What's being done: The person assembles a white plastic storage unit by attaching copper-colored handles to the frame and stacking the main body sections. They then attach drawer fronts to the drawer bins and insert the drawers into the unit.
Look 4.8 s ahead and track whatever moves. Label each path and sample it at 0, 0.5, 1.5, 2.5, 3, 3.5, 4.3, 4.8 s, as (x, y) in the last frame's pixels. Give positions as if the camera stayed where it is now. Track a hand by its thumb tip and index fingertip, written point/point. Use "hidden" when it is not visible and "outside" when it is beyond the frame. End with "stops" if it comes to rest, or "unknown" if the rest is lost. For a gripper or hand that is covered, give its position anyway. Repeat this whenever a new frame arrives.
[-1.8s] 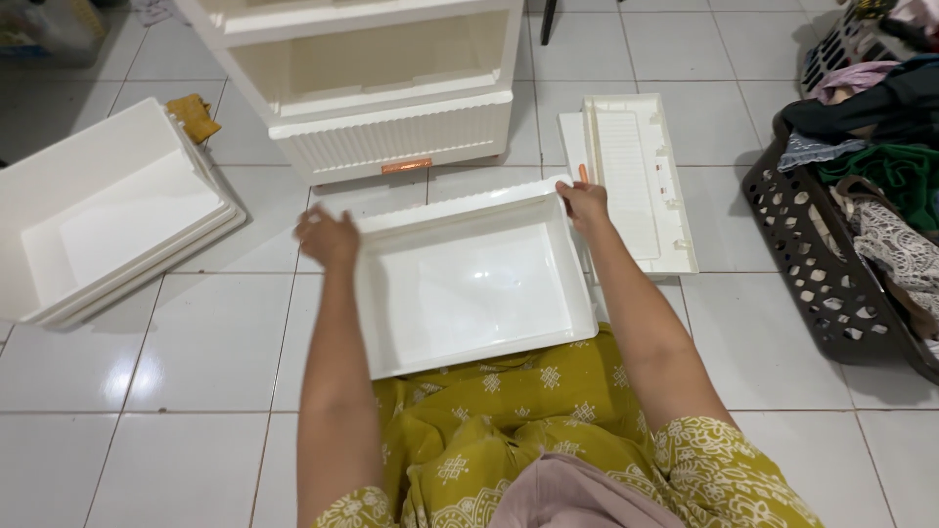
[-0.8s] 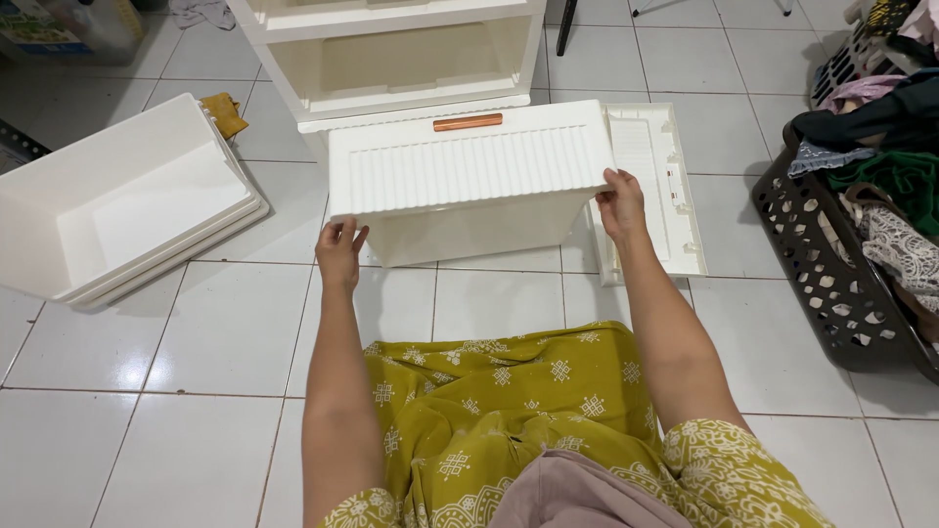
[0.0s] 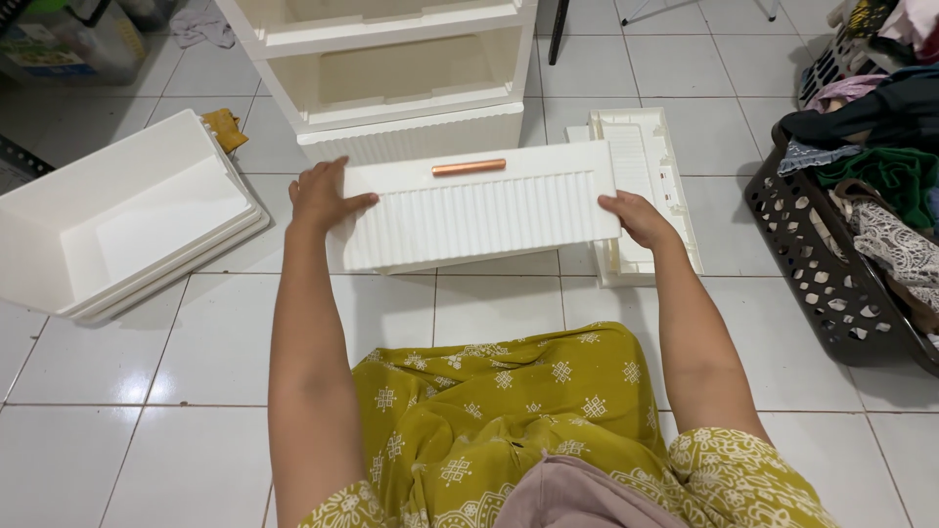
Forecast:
white plastic drawer with copper handle: (472, 208) (477, 270) (471, 231) stops
left hand: (375, 205)/(341, 164) (373, 268)/(368, 231) (402, 299)/(406, 270) (455, 289)/(461, 274) (449, 299)/(451, 269) (447, 298)/(448, 272) (417, 289)/(387, 236) (395, 301)/(396, 274)
right hand: (601, 200)/(598, 200) (578, 250)/(564, 196) (557, 276)/(553, 255) (518, 277)/(508, 263) (519, 284)/(519, 260) (521, 287)/(517, 261) (559, 235)/(578, 236) (549, 279)/(541, 254)

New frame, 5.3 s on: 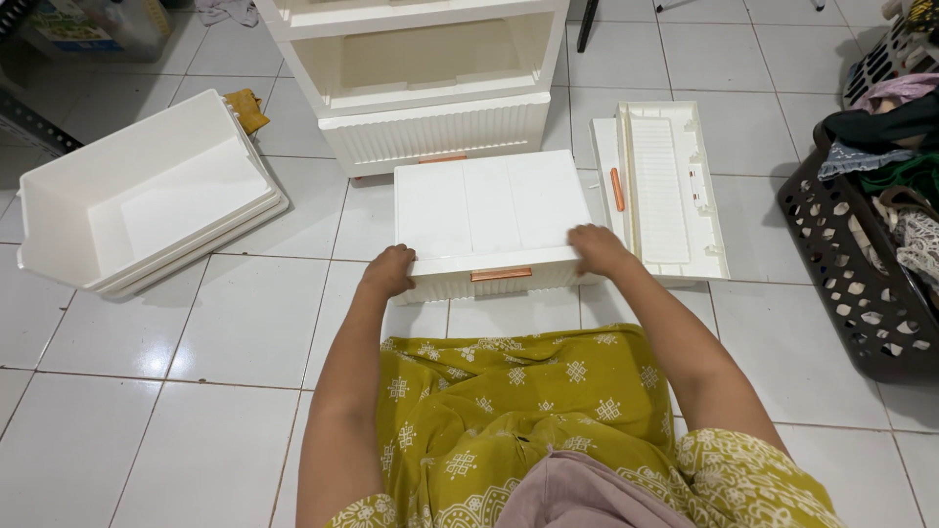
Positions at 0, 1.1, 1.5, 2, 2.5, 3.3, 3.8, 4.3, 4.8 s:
white plastic drawer with copper handle: (490, 220) (492, 222) (490, 226) (500, 221) (506, 238) (513, 246) (547, 173) (495, 190) (497, 253)
left hand: (409, 290)/(409, 265) (412, 291)/(409, 265) (414, 294)/(410, 264) (437, 300)/(423, 281) (435, 195)/(415, 179) (450, 214)/(428, 207) (464, 200)/(438, 180) (464, 254)/(463, 262) (454, 300)/(472, 317)
right hand: (582, 274)/(575, 248) (591, 272)/(584, 246) (581, 279)/(583, 214) (607, 219)/(644, 191) (543, 249)/(547, 258) (575, 248)/(597, 251) (619, 197)/(647, 181) (541, 145)/(547, 110) (465, 184)/(470, 164)

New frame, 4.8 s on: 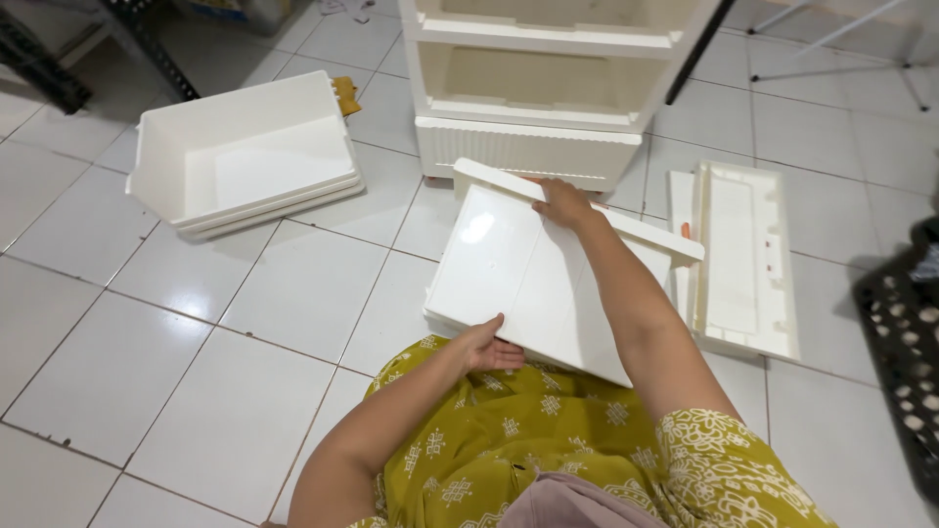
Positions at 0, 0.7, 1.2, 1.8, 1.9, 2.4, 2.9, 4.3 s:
left hand: (499, 314)/(510, 334) (486, 289)/(466, 245) (490, 279)/(466, 236) (490, 277)/(466, 234) (491, 277)/(466, 234) (494, 277)/(472, 233) (494, 272)/(473, 233) (591, 287)/(585, 252)
right hand: (534, 207)/(543, 190) (534, 235)/(538, 222) (531, 234)/(533, 216) (527, 239)/(532, 213) (524, 235)/(530, 207) (482, 222)/(492, 201) (522, 238)/(528, 201) (596, 264)/(604, 235)

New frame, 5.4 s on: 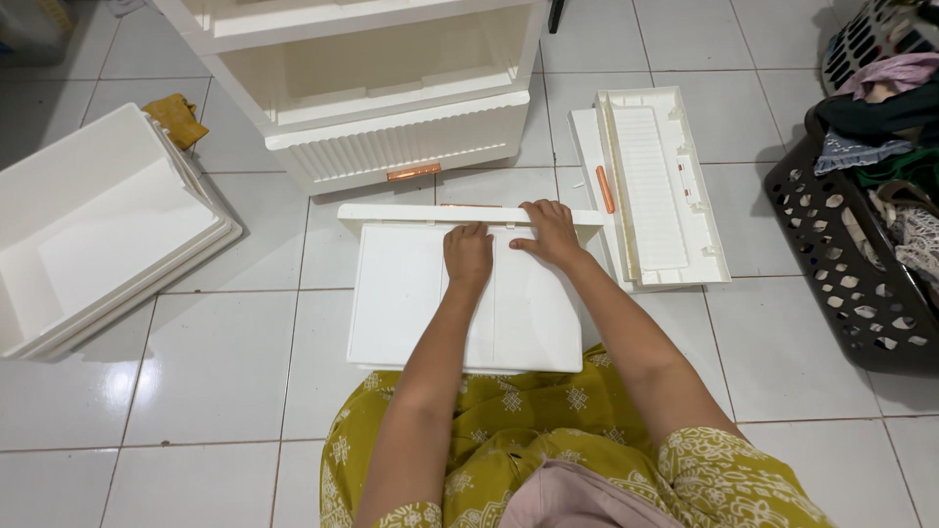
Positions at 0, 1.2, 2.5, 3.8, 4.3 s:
white plastic drawer with copper handle: (469, 289) (447, 297) (438, 305) (445, 249) (443, 235)
left hand: (493, 237)/(486, 226) (500, 258)/(490, 212) (519, 227)/(513, 206) (278, 223)/(274, 227) (298, 310)/(285, 271)
right hand: (510, 248)/(522, 208) (545, 246)/(563, 233) (537, 244)/(542, 237) (594, 203)/(605, 178) (605, 234)/(607, 195)

